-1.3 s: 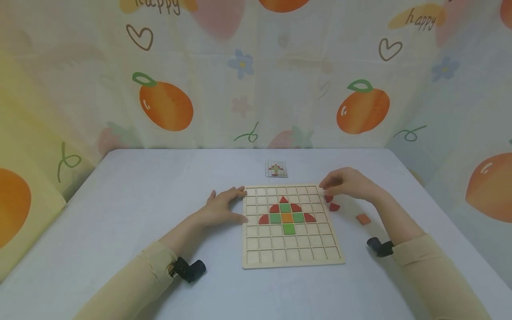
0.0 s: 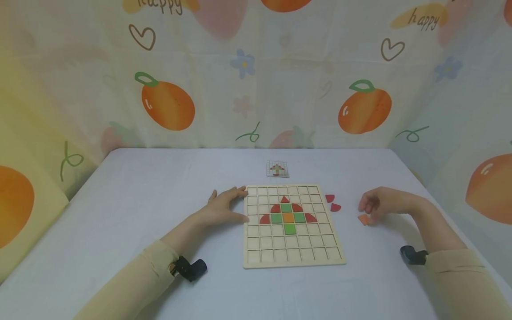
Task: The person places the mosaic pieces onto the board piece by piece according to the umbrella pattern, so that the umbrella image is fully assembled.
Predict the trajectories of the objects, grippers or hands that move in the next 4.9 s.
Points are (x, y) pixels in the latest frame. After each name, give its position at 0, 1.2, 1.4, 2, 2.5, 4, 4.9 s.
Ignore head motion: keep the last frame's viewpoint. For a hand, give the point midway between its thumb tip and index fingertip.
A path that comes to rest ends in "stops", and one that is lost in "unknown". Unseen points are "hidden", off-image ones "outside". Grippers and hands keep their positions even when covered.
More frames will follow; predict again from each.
orange square tile: (365, 220) (357, 212) (348, 210) (322, 213) (303, 227) (292, 241) (292, 241)
right hand: (357, 217) (350, 210) (339, 210) (315, 212) (297, 223) (287, 236) (318, 195)

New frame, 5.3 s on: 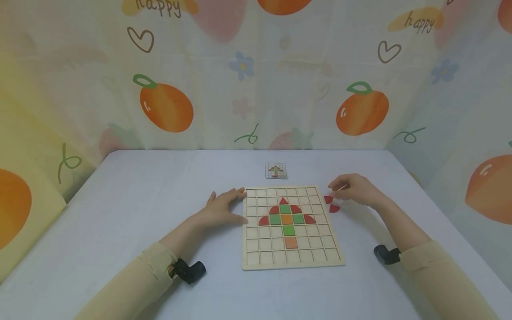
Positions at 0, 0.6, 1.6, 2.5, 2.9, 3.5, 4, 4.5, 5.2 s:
red quarter-circle tile: (328, 199) (328, 199) (328, 198) (304, 217) (293, 241) (292, 254) stops
right hand: (324, 192) (321, 199) (324, 196) (298, 215) (288, 237) (287, 248) (287, 250) (287, 250) (299, 223)

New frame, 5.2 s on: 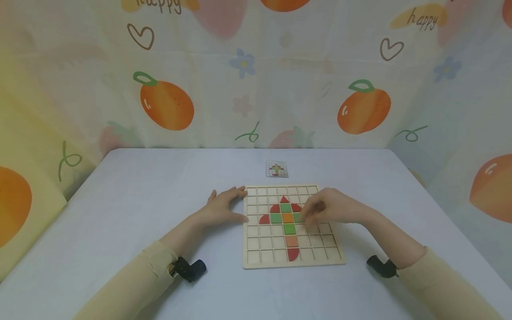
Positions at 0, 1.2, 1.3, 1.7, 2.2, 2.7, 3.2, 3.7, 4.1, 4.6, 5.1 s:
red quarter-circle tile: hidden (334, 207) (334, 207) (335, 207) (335, 207) (332, 202) (316, 203) (293, 220) (283, 239) (282, 252) (283, 255)
right hand: (300, 221) (328, 205) (329, 206) (328, 208) (330, 208) (324, 203) (305, 204) (285, 219) (275, 235) (272, 247) (273, 250)

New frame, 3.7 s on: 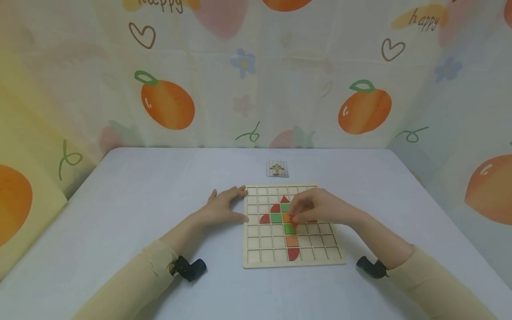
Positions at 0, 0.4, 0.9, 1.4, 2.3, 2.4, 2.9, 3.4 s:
red quarter-circle tile: (294, 220) (284, 238) (282, 252) stops
right hand: (285, 219) (275, 235) (272, 247) (273, 250) (274, 250) (274, 251) (274, 256) (275, 252)

